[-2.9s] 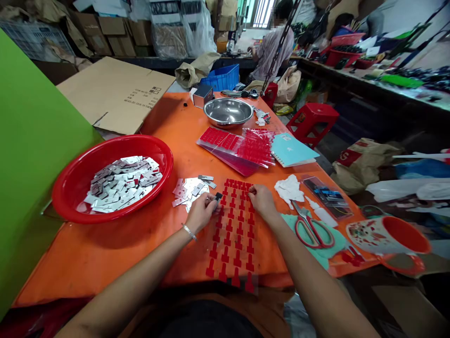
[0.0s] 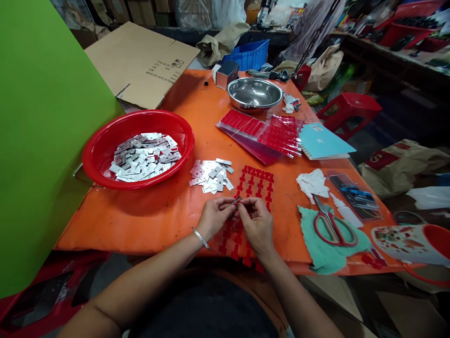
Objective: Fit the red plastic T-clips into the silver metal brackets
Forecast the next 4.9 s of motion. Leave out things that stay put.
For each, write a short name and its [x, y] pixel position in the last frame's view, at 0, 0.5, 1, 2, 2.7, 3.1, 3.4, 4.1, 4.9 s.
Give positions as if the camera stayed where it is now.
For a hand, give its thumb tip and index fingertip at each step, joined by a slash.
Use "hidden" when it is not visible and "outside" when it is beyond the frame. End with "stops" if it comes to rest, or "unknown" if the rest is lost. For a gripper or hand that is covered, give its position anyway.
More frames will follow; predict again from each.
silver metal bracket: hidden hidden hidden hidden [193, 183] [205, 203] [204, 206] [228, 187] [242, 162]
left hand: [239, 206]/[239, 202] [241, 205]/[242, 203] [241, 207]/[243, 205] [162, 171]/[166, 161] [174, 185]/[178, 181] [203, 205]/[205, 204] [204, 206]/[206, 206] [231, 190]/[229, 189] [242, 162]/[243, 161]
right hand: [239, 204]/[241, 204] [245, 199]/[246, 200] [243, 199]/[247, 201] [220, 195]/[217, 197] [199, 183]/[197, 187] [218, 207]/[208, 199] [216, 209]/[207, 201] [262, 172]/[258, 173] [254, 168]/[251, 167]

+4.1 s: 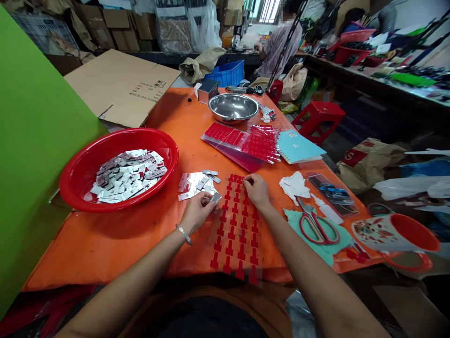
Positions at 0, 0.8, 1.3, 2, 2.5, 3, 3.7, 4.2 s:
silver metal bracket: [214, 198] [228, 172] [228, 171] [229, 172] [214, 213] [216, 216] stops
red plastic T-clip: hidden [239, 176] [236, 176] [240, 182] [221, 210] [221, 214] stops
left hand: [218, 201]/[216, 200] [228, 172]/[229, 170] [232, 172]/[229, 171] [230, 172]/[230, 172] [223, 219]/[220, 208] [223, 222]/[221, 210] stops
right hand: [246, 180]/[243, 181] [240, 176]/[237, 175] [237, 178]/[235, 177] [240, 183]/[245, 182] [219, 213]/[226, 210] [219, 216]/[225, 213] stops

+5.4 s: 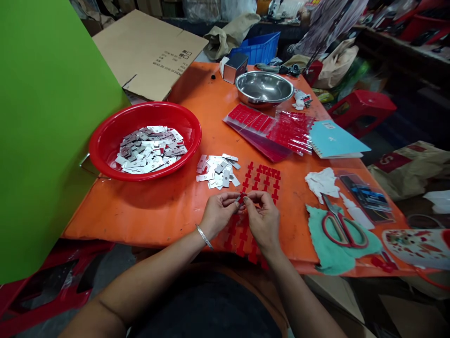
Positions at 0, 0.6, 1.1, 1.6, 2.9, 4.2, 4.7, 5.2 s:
silver metal bracket: hidden hidden hidden hidden [222, 194] [251, 165] [257, 160] [257, 161]
left hand: [244, 203]/[243, 197] [244, 204]/[245, 198] [247, 204]/[245, 197] [236, 200]/[235, 195] [220, 195]/[223, 194] [251, 167]/[253, 166] [258, 163]/[261, 162] [259, 164]/[260, 161]
right hand: [247, 197]/[248, 198] [246, 196]/[249, 198] [246, 196]/[257, 190] [239, 192]/[233, 196] [229, 191]/[224, 189] [271, 167]/[266, 166] stops

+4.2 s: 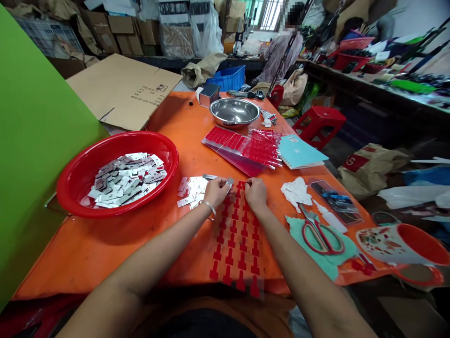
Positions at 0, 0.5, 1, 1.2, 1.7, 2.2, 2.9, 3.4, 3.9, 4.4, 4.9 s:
silver metal bracket: [229, 184] [235, 178] [236, 178] [235, 178] [218, 217] [214, 224] [215, 226] stops
red plastic T-clip: hidden [244, 184] [246, 184] [253, 186] [228, 217] [221, 224] [221, 224] [219, 224] [220, 223] [220, 222] hidden
left hand: [230, 185]/[231, 185] [237, 181]/[238, 180] [238, 181]/[238, 178] [239, 179]/[238, 177] [225, 225]/[222, 213] [223, 233]/[221, 220] [225, 234]/[223, 221] [222, 228]/[223, 222] stops
right hand: [248, 183]/[245, 182] [247, 184]/[245, 183] [246, 186]/[246, 185] [251, 186]/[252, 186] [225, 218]/[234, 216] [218, 226]/[226, 223] [218, 226]/[225, 224] [222, 226]/[223, 225] [223, 222]/[226, 222] [221, 220]/[227, 220] [219, 223]/[233, 213]

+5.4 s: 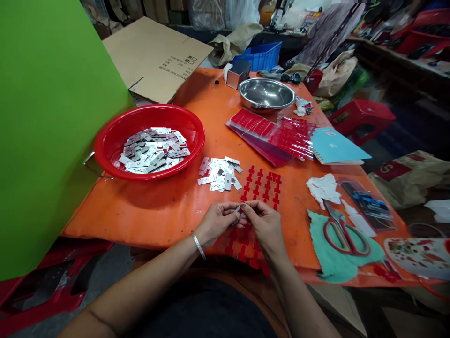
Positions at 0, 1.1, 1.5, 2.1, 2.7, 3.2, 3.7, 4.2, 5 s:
silver metal bracket: hidden [203, 185] [212, 200] [216, 204] [260, 174] [266, 167] [263, 167] [267, 177] [241, 212]
red plastic T-clip: hidden hidden hidden hidden hidden [277, 174] [281, 176] [286, 186] [246, 214]
left hand: [248, 215]/[248, 209] [197, 188]/[202, 191] [215, 199]/[216, 203] [216, 204]/[216, 208] [261, 176]/[262, 177] [267, 169]/[269, 166] [265, 169]/[267, 166] [276, 184]/[273, 177] [253, 224]/[251, 209]
right hand: [243, 202]/[242, 206] [210, 186]/[207, 188] [216, 211]/[211, 206] [225, 211]/[219, 201] [282, 174]/[277, 175] [279, 174]/[276, 173] [279, 176]/[280, 175] [281, 186]/[289, 187] [244, 213]/[250, 212]

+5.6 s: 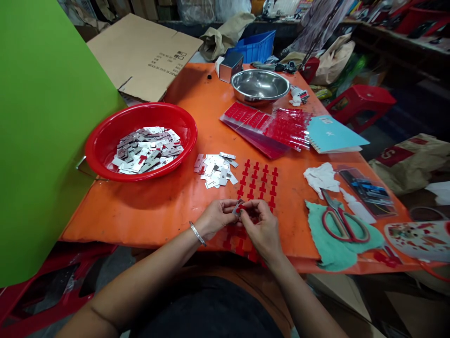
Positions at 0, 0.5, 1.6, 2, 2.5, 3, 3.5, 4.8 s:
silver metal bracket: hidden hidden hidden hidden hidden [225, 176] hidden [206, 217]
left hand: [249, 216]/[248, 204] [245, 209]/[247, 202] [248, 213]/[250, 207] [239, 206]/[240, 210] [140, 148]/[144, 143] [214, 184]/[215, 183] [214, 192]/[218, 194] [211, 216]/[208, 221]
right hand: [241, 208]/[244, 207] [247, 204]/[245, 204] [244, 203]/[244, 202] [237, 202]/[234, 207] [222, 184]/[221, 173] [234, 175]/[231, 175] [227, 202]/[223, 189] [243, 228]/[225, 223]

